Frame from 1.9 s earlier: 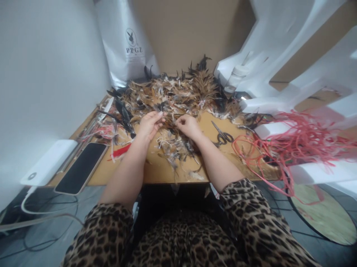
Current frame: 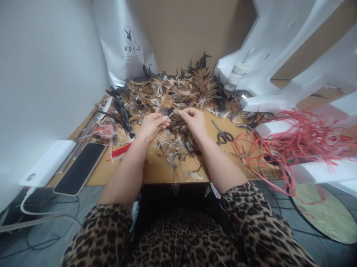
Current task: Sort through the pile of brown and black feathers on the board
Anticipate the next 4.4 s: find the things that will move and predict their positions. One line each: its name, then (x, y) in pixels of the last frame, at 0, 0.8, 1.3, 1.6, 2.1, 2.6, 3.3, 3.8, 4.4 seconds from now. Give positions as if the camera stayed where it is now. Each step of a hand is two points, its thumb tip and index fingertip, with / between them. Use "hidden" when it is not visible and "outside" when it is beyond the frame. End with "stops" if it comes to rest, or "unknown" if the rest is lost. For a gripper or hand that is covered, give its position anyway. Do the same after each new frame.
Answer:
small bunch of brown and black feathers: (168, 111) (169, 114) (161, 109) (159, 109) (160, 108) (165, 112) (168, 113) stops
long dark brown feather: hidden hidden (171, 128) (173, 119) (177, 118) (176, 115) (177, 112) (180, 110) hidden
left hand: (169, 117)/(166, 119) (171, 120)/(169, 123) (164, 114)/(163, 117) (163, 114)/(161, 116) (163, 115)/(161, 117) (168, 118)/(167, 121) (171, 119)/(170, 121) stops
right hand: (178, 111)/(179, 115) (174, 117)/(175, 119) (173, 130)/(174, 130) (177, 122)/(179, 122) (183, 122)/(185, 120) (182, 116)/(184, 116) (174, 116)/(178, 120) (175, 117)/(179, 121) (175, 123)/(178, 125)

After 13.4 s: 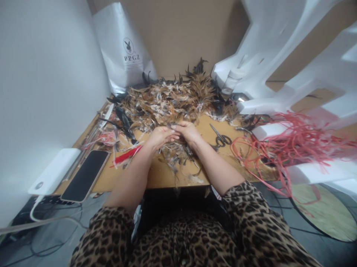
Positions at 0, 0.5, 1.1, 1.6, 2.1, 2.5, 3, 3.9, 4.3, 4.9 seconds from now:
small bunch of brown and black feathers: (171, 123) (170, 124) (171, 124) (162, 116) (165, 118) (166, 119) stops
left hand: (176, 132)/(177, 133) (176, 133)/(177, 134) (176, 131)/(174, 133) (165, 121)/(165, 121) (167, 124)/(168, 124) (169, 126)/(169, 125) (170, 125)/(171, 126) (173, 129)/(174, 128) (172, 126)/(172, 128) (171, 126)/(171, 128)
right hand: (172, 127)/(173, 127) (172, 128)/(172, 129) (173, 125)/(173, 127) (184, 129)/(182, 129) (186, 127)/(182, 127) (182, 121)/(178, 120) (178, 120)/(177, 121) (174, 123)/(175, 125) (180, 124)/(179, 125) (188, 129)/(185, 129)

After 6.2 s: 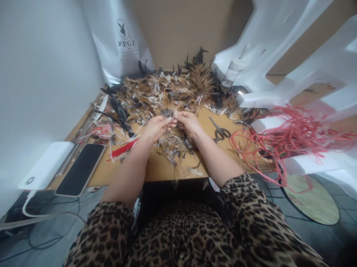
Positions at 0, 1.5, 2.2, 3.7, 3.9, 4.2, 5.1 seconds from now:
thin dark feather: hidden (175, 124) (176, 112) (174, 114) hidden hidden hidden
right hand: (174, 115)/(176, 117) (177, 127)/(175, 125) (184, 106)/(187, 106) (172, 119)/(173, 120) (172, 119)/(173, 119) (173, 119)/(173, 119) (172, 117)/(175, 119)

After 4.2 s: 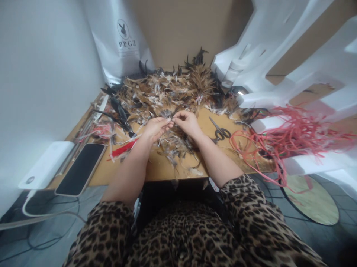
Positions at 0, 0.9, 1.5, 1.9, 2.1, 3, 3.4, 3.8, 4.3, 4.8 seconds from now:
small bunch of brown and black feathers: (168, 113) (168, 114) (164, 110) (164, 109) (162, 109) (161, 108) (162, 108) (162, 108) (164, 108) (165, 109)
tan feather with pale base: hidden hidden hidden hidden hidden hidden hidden (180, 123) (172, 116) (173, 109)
left hand: (172, 120)/(171, 121) (172, 121)/(172, 123) (168, 116)/(167, 118) (168, 115)/(167, 117) (166, 114)/(166, 115) (165, 113)/(165, 115) (166, 114)/(165, 115) (165, 112)/(164, 115) (165, 113)/(165, 115) (167, 117)/(167, 116)
right hand: (173, 119)/(173, 119) (172, 117)/(175, 119) (188, 118)/(187, 119) (184, 124)/(183, 125) (190, 108)/(190, 110) (192, 130)/(189, 130) (177, 127)/(175, 128) (181, 124)/(180, 124) (177, 117)/(173, 117) (178, 112)/(177, 110)

